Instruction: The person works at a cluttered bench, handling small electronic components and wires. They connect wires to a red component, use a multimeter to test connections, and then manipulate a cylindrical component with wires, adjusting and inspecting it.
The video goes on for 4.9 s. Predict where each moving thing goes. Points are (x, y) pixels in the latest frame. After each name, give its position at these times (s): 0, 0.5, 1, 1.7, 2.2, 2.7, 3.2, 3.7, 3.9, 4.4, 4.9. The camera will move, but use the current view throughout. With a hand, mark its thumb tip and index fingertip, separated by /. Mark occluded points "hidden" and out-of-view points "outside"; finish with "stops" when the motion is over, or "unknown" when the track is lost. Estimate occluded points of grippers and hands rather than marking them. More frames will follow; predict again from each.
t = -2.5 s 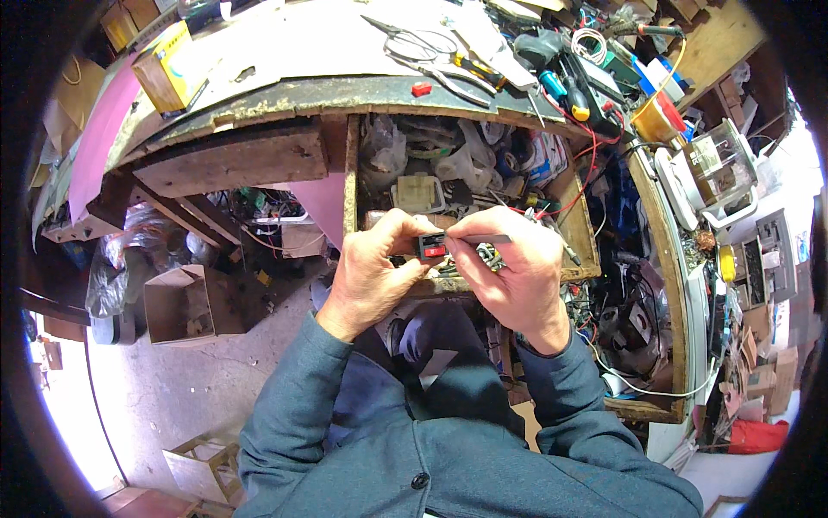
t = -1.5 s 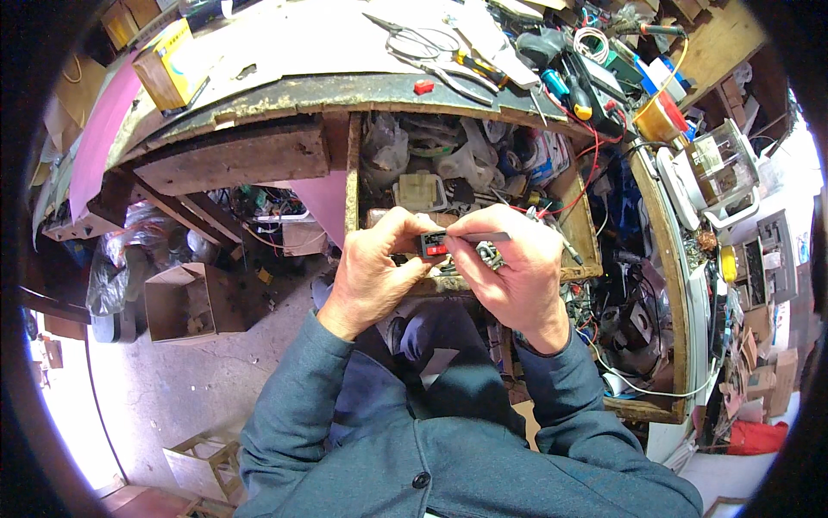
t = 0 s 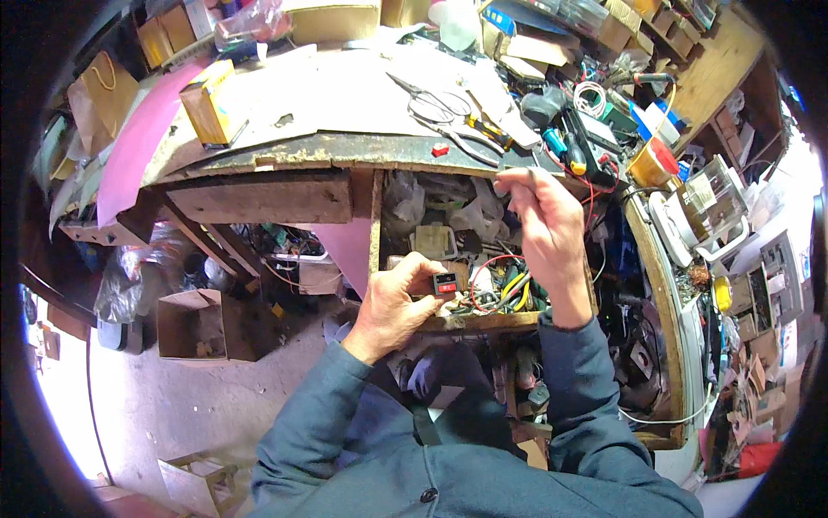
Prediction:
black rocker switch housing with red button: (445, 284) (444, 279) (439, 273) (443, 287) (444, 298) (448, 305) (446, 312) (444, 315) (445, 316) (443, 319) (450, 317)
small red rocker cap: (440, 150) (444, 149) (476, 187) (486, 279) (484, 299) (467, 308) (456, 316) (455, 317) (456, 317) (455, 316) (470, 313)
metal tweezers: (523, 179) (530, 174) (537, 169) hidden hidden hidden hidden hidden hidden hidden hidden
left hand: (443, 296)/(442, 276) (437, 292)/(437, 274) (442, 283)/(432, 269) (443, 297)/(438, 277) (441, 308)/(439, 286) (443, 317)/(440, 292) (452, 322)/(443, 303) (451, 324)/(442, 304) (451, 325)/(441, 306) stops
right hand: (515, 191)/(505, 179) (433, 152)/(444, 143) (488, 194)/(485, 183) (487, 282)/(496, 262) (480, 304)/(493, 285) (473, 309)/(480, 293) (464, 315)/(466, 297) (467, 317)/(463, 299) (468, 316)/(463, 300) (466, 317)/(466, 302) (474, 315)/(475, 302)

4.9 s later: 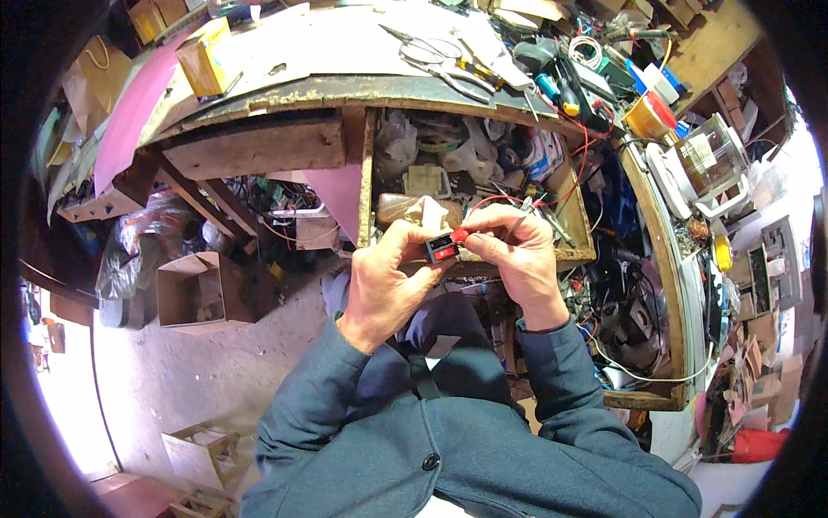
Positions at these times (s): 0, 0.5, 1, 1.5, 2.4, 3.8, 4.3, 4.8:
black rocker switch housing with red button: (441, 247) (446, 247) (444, 248) (444, 249) (437, 237) (429, 237) (422, 237) (422, 238)
small red rocker cap: (459, 236) (455, 235) (448, 239) (446, 240) (434, 229) (420, 228) (419, 224) (414, 229)
left hand: (446, 259)/(436, 240) (448, 261)/(438, 244) (446, 261)/(435, 241) (444, 262)/(433, 242) (451, 252)/(435, 228) (442, 249)/(426, 226) (438, 248)/(418, 222) (439, 252)/(416, 226)
right hand: (465, 244)/(465, 230) (464, 241)/(464, 228) (460, 244)/(464, 230) (459, 244)/(461, 234) (455, 228)/(452, 214) (439, 226)/(436, 214) stops

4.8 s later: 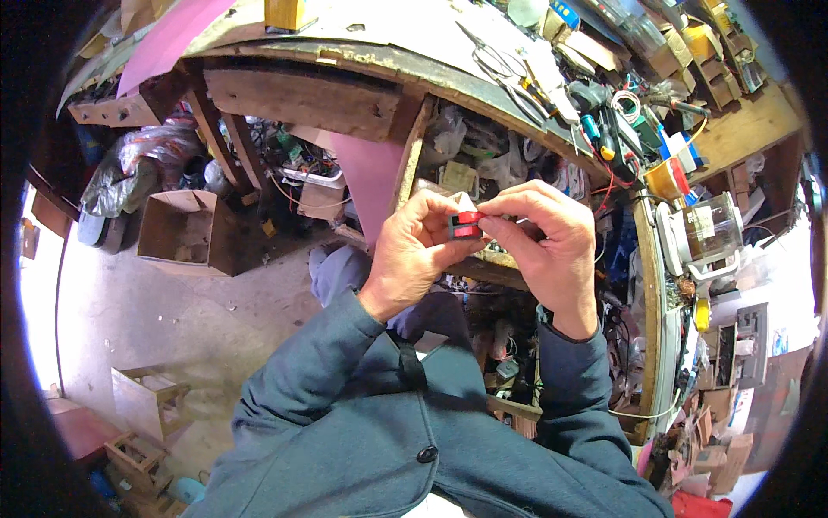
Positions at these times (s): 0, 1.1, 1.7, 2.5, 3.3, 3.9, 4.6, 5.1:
black rocker switch housing with red button: (464, 228) (463, 232) (466, 237) (462, 240) (460, 239) (460, 246) stops
small red rocker cap: (468, 216) (462, 223) (464, 229) (464, 232) (461, 231) (460, 241) stops
metal tweezers: hidden hidden hidden (507, 222) (505, 228) (503, 232) (496, 241) (504, 232)
left hand: (477, 244)/(462, 215) (454, 250)/(457, 224) (462, 254)/(461, 231) (463, 252)/(460, 233) (454, 254)/(453, 231) (447, 256)/(453, 231) (449, 262)/(455, 240) (453, 266)/(452, 242)
right hand: (487, 222)/(492, 209) (481, 228)/(482, 215) (483, 234)/(484, 220) (483, 237)/(483, 223) (476, 236)/(478, 223) (479, 243)/(481, 232) (478, 249)/(478, 238) (473, 248)/(478, 239)

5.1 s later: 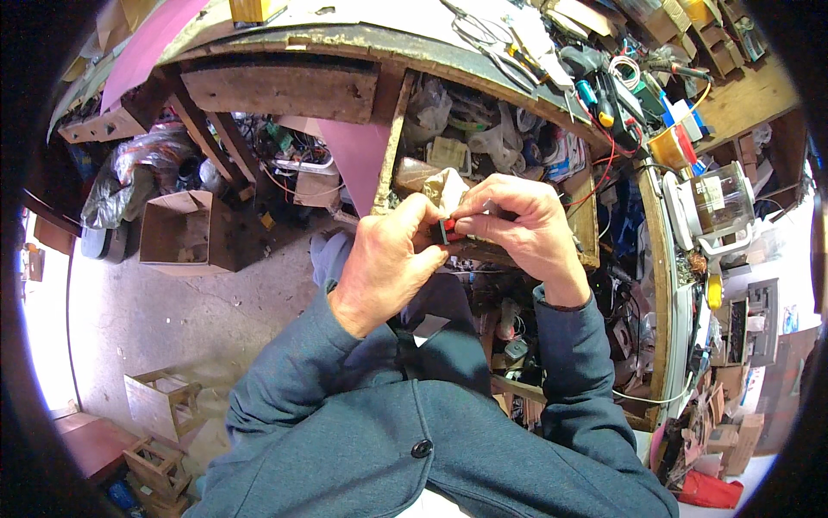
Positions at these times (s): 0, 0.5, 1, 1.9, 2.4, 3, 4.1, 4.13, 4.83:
black rocker switch housing with red button: (449, 232) (445, 241) (444, 256) (437, 265) (431, 269) (431, 212) stops
small red rocker cap: (450, 224) (448, 237) (448, 252) hidden hidden (435, 208) hidden hidden hidden
metal tweezers: (492, 208) (479, 211) (484, 223) (467, 228) (462, 231) hidden hidden hidden hidden
left hand: (441, 248)/(438, 223) (434, 253)/(442, 221) (431, 268)/(448, 223) (425, 274)/(444, 239) (421, 280)/(442, 249) (438, 230)/(445, 208) (422, 223)/(426, 196) stops
right hand: (459, 228)/(464, 217) (457, 240)/(461, 226) (458, 258)/(461, 244) (460, 262)/(462, 243) (451, 266)/(459, 251) (443, 214)/(450, 209) (441, 224)/(447, 213) (441, 223)/(447, 214) (435, 223)/(449, 220)

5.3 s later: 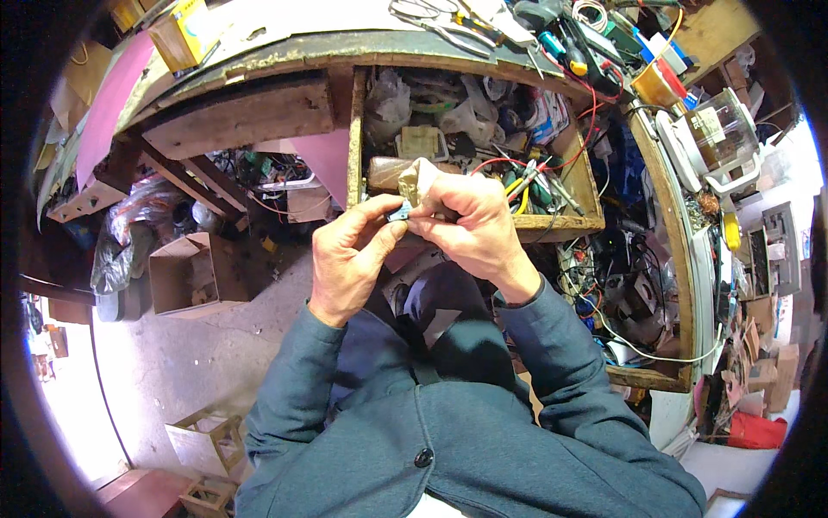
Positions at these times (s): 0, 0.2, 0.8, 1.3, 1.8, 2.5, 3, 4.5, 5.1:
black rocker switch housing with red button: (400, 212) (400, 212) (397, 206) (402, 214) (403, 214) (396, 199) (399, 204) (421, 193) (421, 197)
left hand: (401, 229)/(399, 200) (400, 227)/(398, 200) (399, 224)/(399, 196) (395, 228)/(399, 203) (396, 225)/(400, 205) (395, 214)/(394, 186) (397, 223)/(396, 194) (411, 209)/(417, 184) (404, 209)/(413, 183)
right hand: (414, 221)/(429, 216) (414, 220)/(427, 213) (412, 216)/(421, 210) (417, 220)/(430, 218) (411, 215)/(432, 214) (417, 205)/(416, 191) (417, 216)/(429, 209) (435, 177)/(432, 181) (436, 182)/(430, 178)

